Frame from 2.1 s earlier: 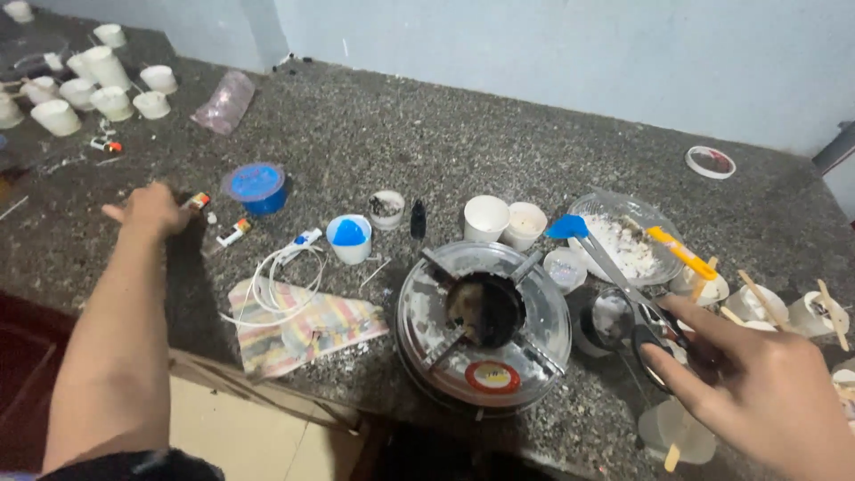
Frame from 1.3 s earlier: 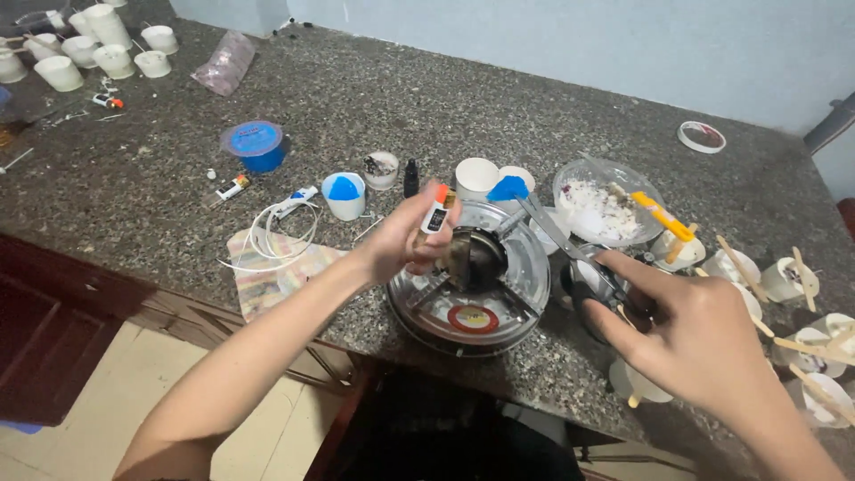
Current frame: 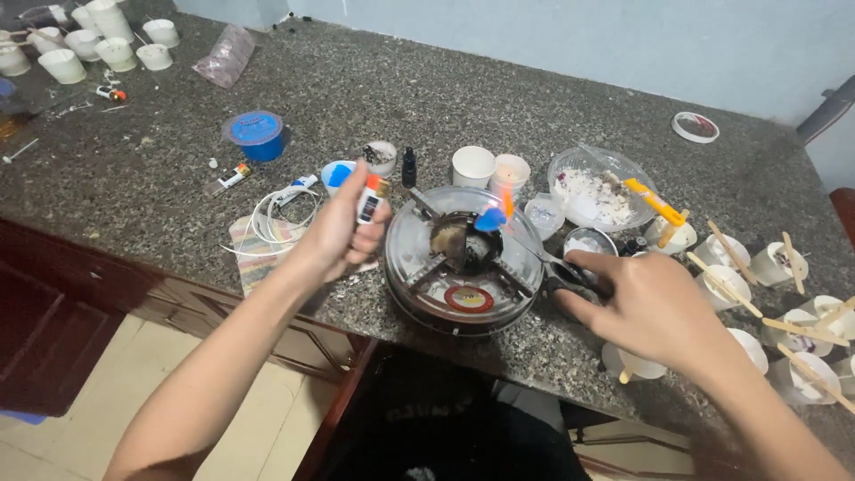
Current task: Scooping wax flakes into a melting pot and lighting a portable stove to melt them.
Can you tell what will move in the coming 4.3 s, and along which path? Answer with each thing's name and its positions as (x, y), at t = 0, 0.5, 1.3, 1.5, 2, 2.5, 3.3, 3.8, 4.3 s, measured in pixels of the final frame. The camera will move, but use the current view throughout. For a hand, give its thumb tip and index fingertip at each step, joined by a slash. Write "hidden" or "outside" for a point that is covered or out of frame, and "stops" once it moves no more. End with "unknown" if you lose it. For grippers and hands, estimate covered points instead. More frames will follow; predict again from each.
white lighter with orange top: (370, 202) (337, 204) (328, 215) (356, 270) (328, 284) (163, 229) (322, 238) stops
black-handled scissors: (549, 259) (544, 270) (568, 238) (510, 292) (394, 261) (250, 207) (342, 253) stops
blue fuel gel chunk: (490, 219) (485, 247) hidden hidden hidden hidden hidden hidden hidden
left hand: (366, 163)/(370, 222) (328, 161)/(349, 218) (343, 198)/(340, 213) (396, 273)/(419, 284) (373, 277)/(392, 296) (213, 225)/(210, 224) (334, 236)/(303, 200) (297, 217)/(286, 219) (355, 280)/(344, 286)
right hand: (562, 292)/(568, 261) (557, 296)/(561, 264) (576, 271)/(588, 229) (501, 317)/(524, 284) (381, 376)/(401, 312) (494, 382)/(496, 353) (767, 377)/(755, 369) (788, 338)/(783, 337) (684, 229)/(680, 217)

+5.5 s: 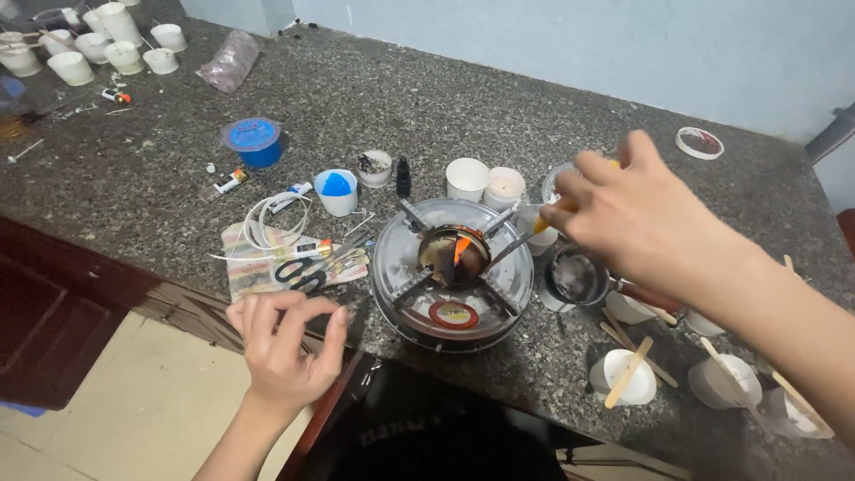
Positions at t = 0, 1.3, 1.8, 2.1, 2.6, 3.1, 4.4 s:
yellow-handled knife: (545, 220) (540, 289) (645, 199) (609, 206) (617, 211) stops
small metal melting pot with wooden handle: (577, 277) (577, 277) (577, 277) (577, 277) (578, 273) (574, 264) (462, 241)
left hand: (341, 309)/(333, 309) (348, 313)/(339, 315) (353, 301)/(344, 308) (340, 303)/(331, 305) (382, 289)/(371, 290) (422, 250)/(414, 251) (468, 244)/(465, 248)
right hand: (594, 230)/(564, 216) (602, 324)/(541, 283) (667, 239)/(650, 202) (632, 234)/(617, 201) (639, 302)/(628, 286) (639, 287)/(628, 272) (515, 266)/(517, 265)

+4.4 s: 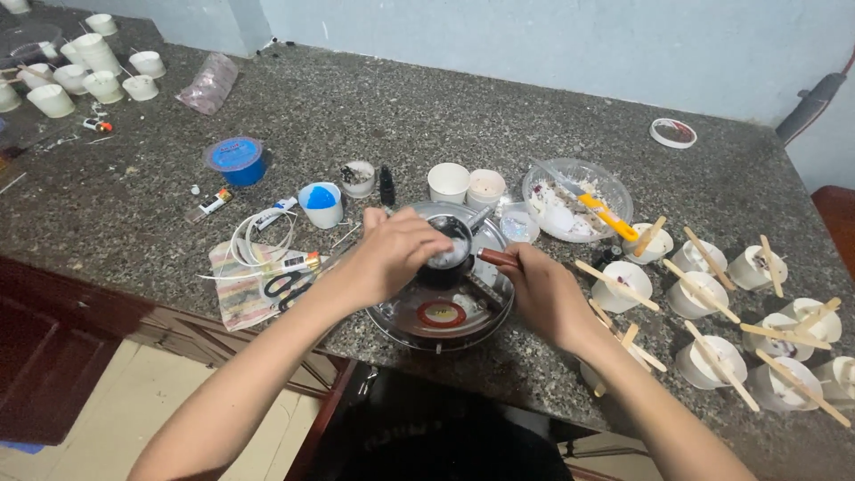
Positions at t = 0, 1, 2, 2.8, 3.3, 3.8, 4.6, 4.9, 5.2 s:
left hand: (451, 249)/(449, 253) (429, 233)/(426, 241) (438, 240)/(429, 253) (441, 239)/(430, 247) (452, 239)/(443, 239) (446, 233)/(432, 233) (432, 230)/(421, 231) (429, 239)/(416, 237) (434, 240)/(421, 235)
right hand: (500, 267)/(502, 265) (508, 274)/(505, 272) (494, 280)/(497, 274) (502, 283)/(505, 275) (504, 280)/(506, 278) (507, 283)/(508, 282) (514, 280)/(517, 278) (516, 274)/(519, 274) (514, 273)/(521, 268)

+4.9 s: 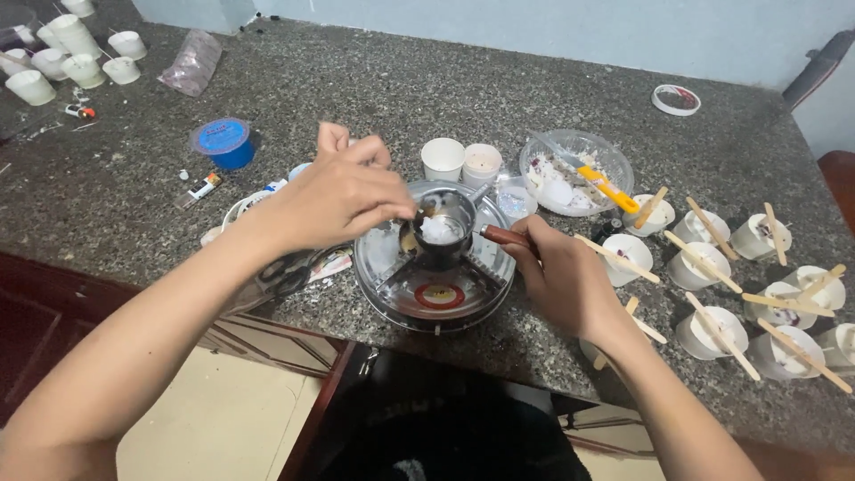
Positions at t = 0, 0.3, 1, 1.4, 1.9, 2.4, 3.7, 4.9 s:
left hand: (417, 213)/(405, 212) (422, 214)/(410, 211) (397, 165)/(415, 207) (400, 186)/(400, 202) (400, 224)/(402, 226) (410, 220)/(409, 224) (402, 175)/(419, 211) (411, 248)/(415, 241)
right hand: (510, 248)/(513, 248) (508, 247)/(515, 242) (488, 248)/(499, 244) (487, 251)/(497, 248) (493, 251)/(503, 245) (496, 252)/(508, 241) (490, 263)/(495, 252) (500, 261)/(502, 247)

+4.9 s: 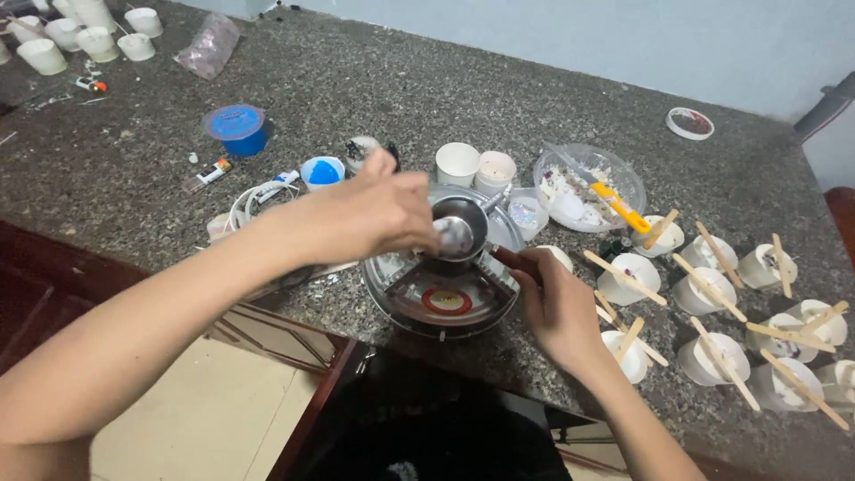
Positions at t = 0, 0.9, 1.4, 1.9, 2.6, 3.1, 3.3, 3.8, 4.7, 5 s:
left hand: (430, 252)/(433, 245) (445, 248)/(443, 241) (438, 220)/(431, 221) (442, 220)/(436, 223) (447, 214)/(437, 225) (441, 214)/(435, 220) (448, 223)/(443, 229) (431, 202)/(420, 226) (444, 220)/(440, 222) (448, 222)/(443, 231)

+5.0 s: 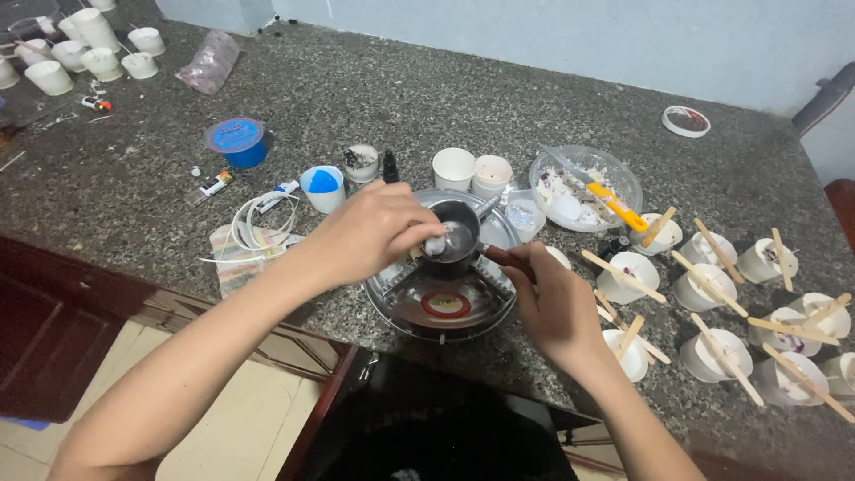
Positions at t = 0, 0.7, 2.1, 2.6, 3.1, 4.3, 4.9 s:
small metal melting pot with wooden handle: (452, 234) (454, 227) (457, 233) (463, 228) (466, 216) (462, 229) (450, 233)
small thin metal spoon: hidden (424, 229) (449, 247) (431, 239) (433, 229) (411, 226) (416, 230)
left hand: (443, 227)/(439, 236) (385, 194)/(408, 219) (441, 264)/(444, 259) (390, 247)/(390, 248) (394, 231)/(399, 231) (359, 213)/(368, 212) (382, 213)/(380, 220)
right hand: (501, 268)/(507, 258) (505, 263)/(509, 256) (506, 275)/(518, 282) (510, 272)/(520, 280) (514, 257)/(523, 270) (520, 265)/(531, 279) (511, 269)/(520, 282)

